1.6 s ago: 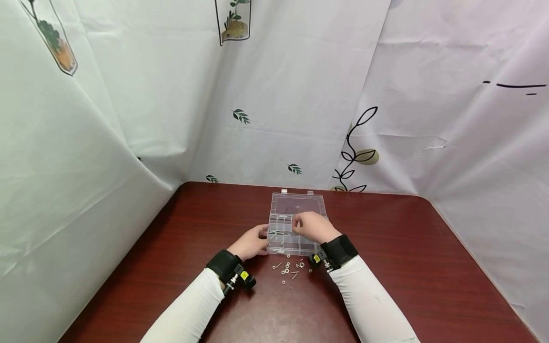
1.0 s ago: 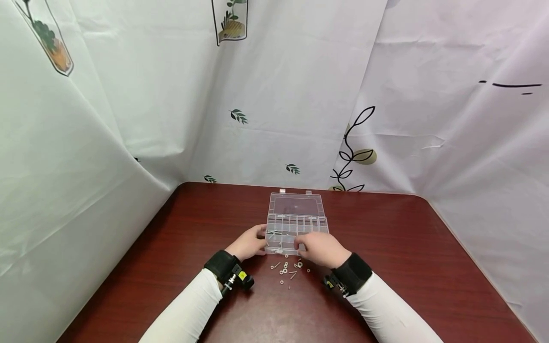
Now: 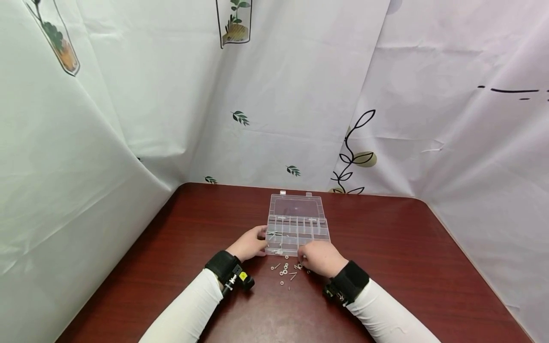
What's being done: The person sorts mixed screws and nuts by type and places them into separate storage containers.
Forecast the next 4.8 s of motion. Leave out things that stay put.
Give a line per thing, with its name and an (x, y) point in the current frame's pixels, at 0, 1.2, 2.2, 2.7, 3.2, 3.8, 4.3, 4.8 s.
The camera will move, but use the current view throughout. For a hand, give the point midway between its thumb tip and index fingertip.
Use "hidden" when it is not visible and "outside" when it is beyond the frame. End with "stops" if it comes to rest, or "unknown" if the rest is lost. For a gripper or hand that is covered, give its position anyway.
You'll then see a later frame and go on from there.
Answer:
tiny silver nut: (301, 261) (304, 250) (293, 220) (294, 227) hidden hidden hidden hidden
right hand: (306, 265) (309, 259) (296, 227) (297, 234) (296, 233) (291, 240) (298, 266) (297, 271)

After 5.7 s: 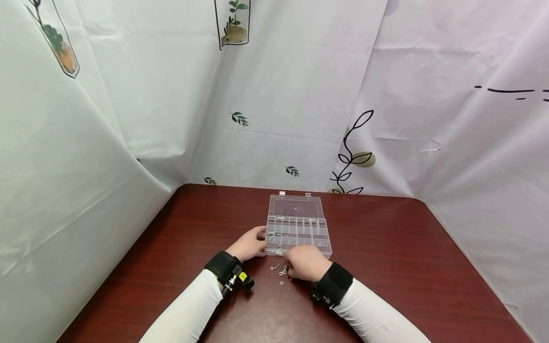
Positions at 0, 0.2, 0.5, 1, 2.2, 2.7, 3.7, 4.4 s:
tiny silver nut: hidden hidden (289, 261) (293, 245) (293, 225) hidden hidden hidden

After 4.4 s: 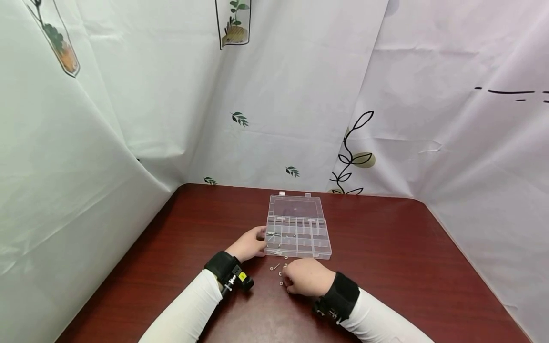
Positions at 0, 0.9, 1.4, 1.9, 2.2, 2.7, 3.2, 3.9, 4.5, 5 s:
tiny silver nut: (285, 284) (290, 266) (293, 224) (293, 224) (294, 226) hidden hidden hidden hidden hidden
right hand: (291, 290) (297, 273) (296, 233) (294, 231) (295, 234) (294, 235) (290, 238) (284, 286) stops

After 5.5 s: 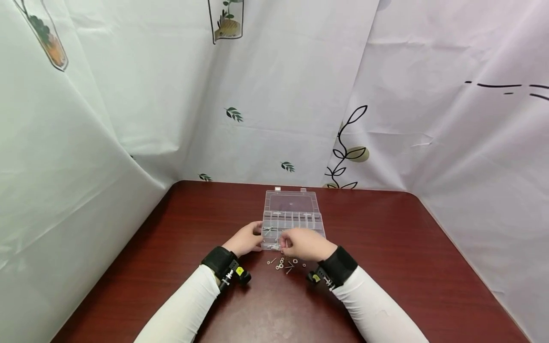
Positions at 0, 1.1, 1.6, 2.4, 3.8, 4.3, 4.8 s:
small silver hex nut: (282, 244) (285, 231) (285, 231) hidden hidden hidden hidden
small silver hex nut: (269, 263) (269, 263) (269, 263) (269, 263) (265, 260) (264, 259) (276, 238)
right hand: (286, 253) (288, 240) (290, 242) (275, 246) (271, 264) (271, 265) (279, 247)

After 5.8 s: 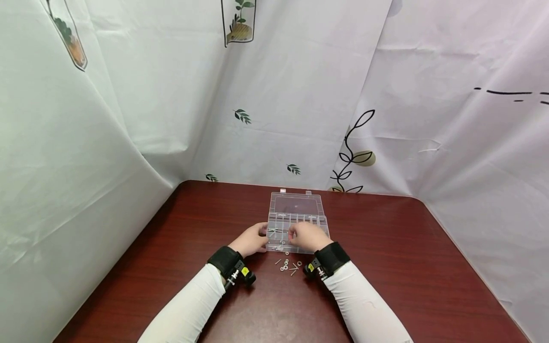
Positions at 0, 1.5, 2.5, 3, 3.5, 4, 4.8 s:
small silver hex nut: (287, 260) (287, 258) (289, 249) (295, 234) (292, 230) (291, 233) hidden
right hand: (294, 244) (290, 264) (294, 258) (297, 243) (292, 240) stops

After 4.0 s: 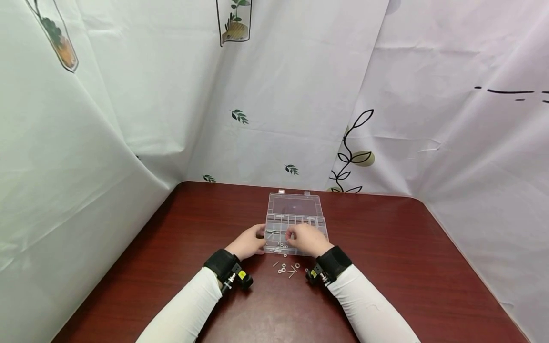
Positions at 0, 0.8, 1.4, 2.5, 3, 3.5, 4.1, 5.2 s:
small silver hex nut: (306, 270) (306, 270) (306, 270) (307, 267) (304, 252) (291, 233) (287, 234) hidden
right hand: (289, 244) (289, 245) (306, 267) (312, 272) (307, 260) (293, 242) (288, 244) (281, 259)

